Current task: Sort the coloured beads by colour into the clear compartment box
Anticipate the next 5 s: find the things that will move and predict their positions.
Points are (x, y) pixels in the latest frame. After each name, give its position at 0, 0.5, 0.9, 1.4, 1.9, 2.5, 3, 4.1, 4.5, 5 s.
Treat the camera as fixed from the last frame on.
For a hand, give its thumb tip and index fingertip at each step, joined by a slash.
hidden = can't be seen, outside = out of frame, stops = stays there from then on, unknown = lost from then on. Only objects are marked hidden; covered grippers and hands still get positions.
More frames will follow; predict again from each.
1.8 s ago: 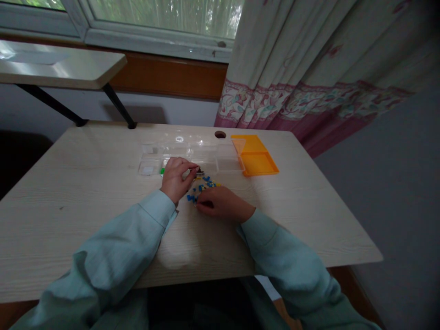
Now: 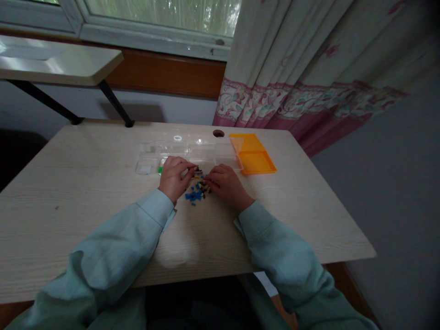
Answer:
small dark bead: hidden (206, 174) (205, 173) (205, 171) (203, 174) (196, 167) hidden hidden hidden hidden
small dark bead: hidden hidden hidden hidden hidden hidden hidden hidden (205, 181) (205, 172)
left hand: (196, 169)/(196, 167) (193, 167)/(195, 164) (192, 166)/(195, 162) (202, 176)/(204, 169) (202, 176)/(202, 171) (196, 168)/(196, 165) (193, 166)/(190, 165) (191, 166)/(193, 160) (193, 167)/(196, 161) (202, 177)/(205, 170)
right hand: (205, 182)/(205, 181) (206, 176)/(206, 176) (204, 175)/(205, 176) (207, 173)/(206, 175) (205, 173)/(205, 176) (206, 179)/(206, 178) (207, 186)/(205, 184) (206, 185)/(204, 183) (206, 183)/(206, 183) (207, 174)/(207, 175)

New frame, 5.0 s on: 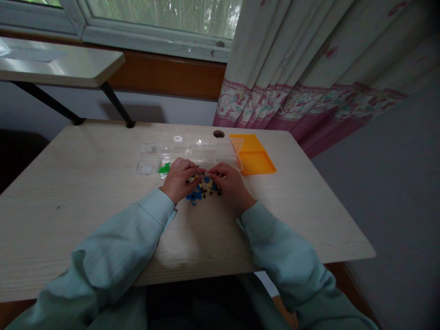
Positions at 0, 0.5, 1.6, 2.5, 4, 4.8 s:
small dark bead: (206, 172) (202, 173) (195, 167) hidden hidden hidden
left hand: (202, 177)/(205, 171) (201, 174)/(200, 172) (195, 168)/(193, 167) (192, 168)/(196, 163) (192, 168)/(197, 165) (194, 169)/(199, 166)
right hand: (208, 174)/(207, 176) (207, 174)/(207, 176) (208, 184)/(206, 183) (211, 180)/(209, 179) (213, 187)/(208, 188) (213, 181)/(208, 180)

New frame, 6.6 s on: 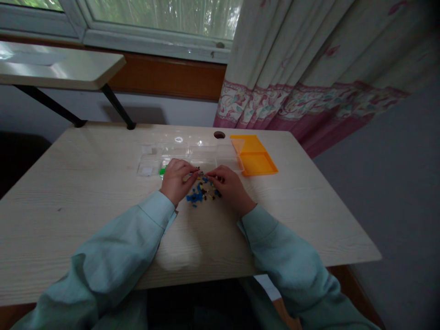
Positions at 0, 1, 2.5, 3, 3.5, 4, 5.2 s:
left hand: (200, 174)/(199, 172) (193, 168)/(194, 164) (197, 170)/(195, 168) (197, 169)/(195, 168) (195, 169)/(195, 166) (198, 172)/(201, 167) (195, 170)/(195, 167)
right hand: (209, 177)/(205, 177) (208, 179)/(206, 178) (207, 188)/(205, 187) (207, 191)/(206, 190) (209, 184)/(207, 185) (210, 174)/(211, 175) (207, 183)/(205, 182)

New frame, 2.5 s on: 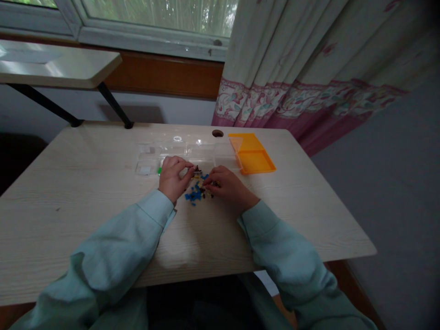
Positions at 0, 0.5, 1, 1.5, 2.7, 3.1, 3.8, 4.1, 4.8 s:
right hand: (205, 186)/(203, 185) (206, 189)/(204, 189) (208, 183)/(205, 183) (208, 173)/(209, 173) (205, 181)/(204, 180) (205, 191)/(202, 189) (206, 187)/(202, 186) (206, 186)/(203, 186) (206, 186)/(206, 184)

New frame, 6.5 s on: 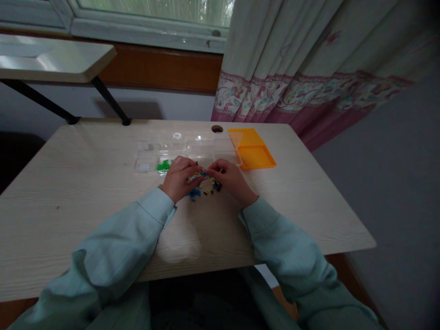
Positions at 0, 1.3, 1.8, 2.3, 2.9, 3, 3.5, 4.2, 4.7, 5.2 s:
small dark bead: (204, 171) (195, 165) hidden hidden hidden hidden hidden hidden hidden hidden
small dark bead: hidden hidden hidden (204, 179) (203, 170) (203, 170) (198, 166) hidden hidden hidden
left hand: (204, 177)/(204, 170) (195, 166)/(196, 165) (194, 165)/(195, 161) (190, 164)/(195, 159) (202, 176)/(205, 168) (202, 175)/(204, 169) (197, 168)/(196, 166) stops
right hand: (205, 170)/(209, 173) (206, 180)/(206, 179) (205, 181)/(207, 179) (206, 181)/(206, 179) (206, 172)/(206, 173) (205, 172)/(205, 173) (214, 169)/(211, 170) (219, 186)/(211, 184) (211, 183)/(202, 180) (211, 181)/(205, 180)

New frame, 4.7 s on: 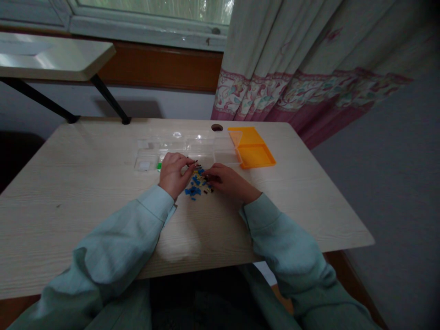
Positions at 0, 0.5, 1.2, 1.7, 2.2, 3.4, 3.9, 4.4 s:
small dark bead: hidden hidden hidden hidden (211, 173) (201, 169) (201, 167) (195, 164)
left hand: (197, 165)/(195, 163) (197, 165)/(195, 163) (196, 165)/(195, 163) (197, 165)/(195, 163) (194, 165)/(195, 162) (203, 175)/(203, 168) (200, 170)/(198, 168) (197, 165)/(195, 165)
right hand: (211, 181)/(202, 178) (211, 179)/(205, 179) (212, 177)/(209, 178) (215, 181)/(211, 181) (216, 176)/(211, 175) (202, 170)/(206, 172) (207, 165)/(207, 171) (210, 177)/(204, 177)

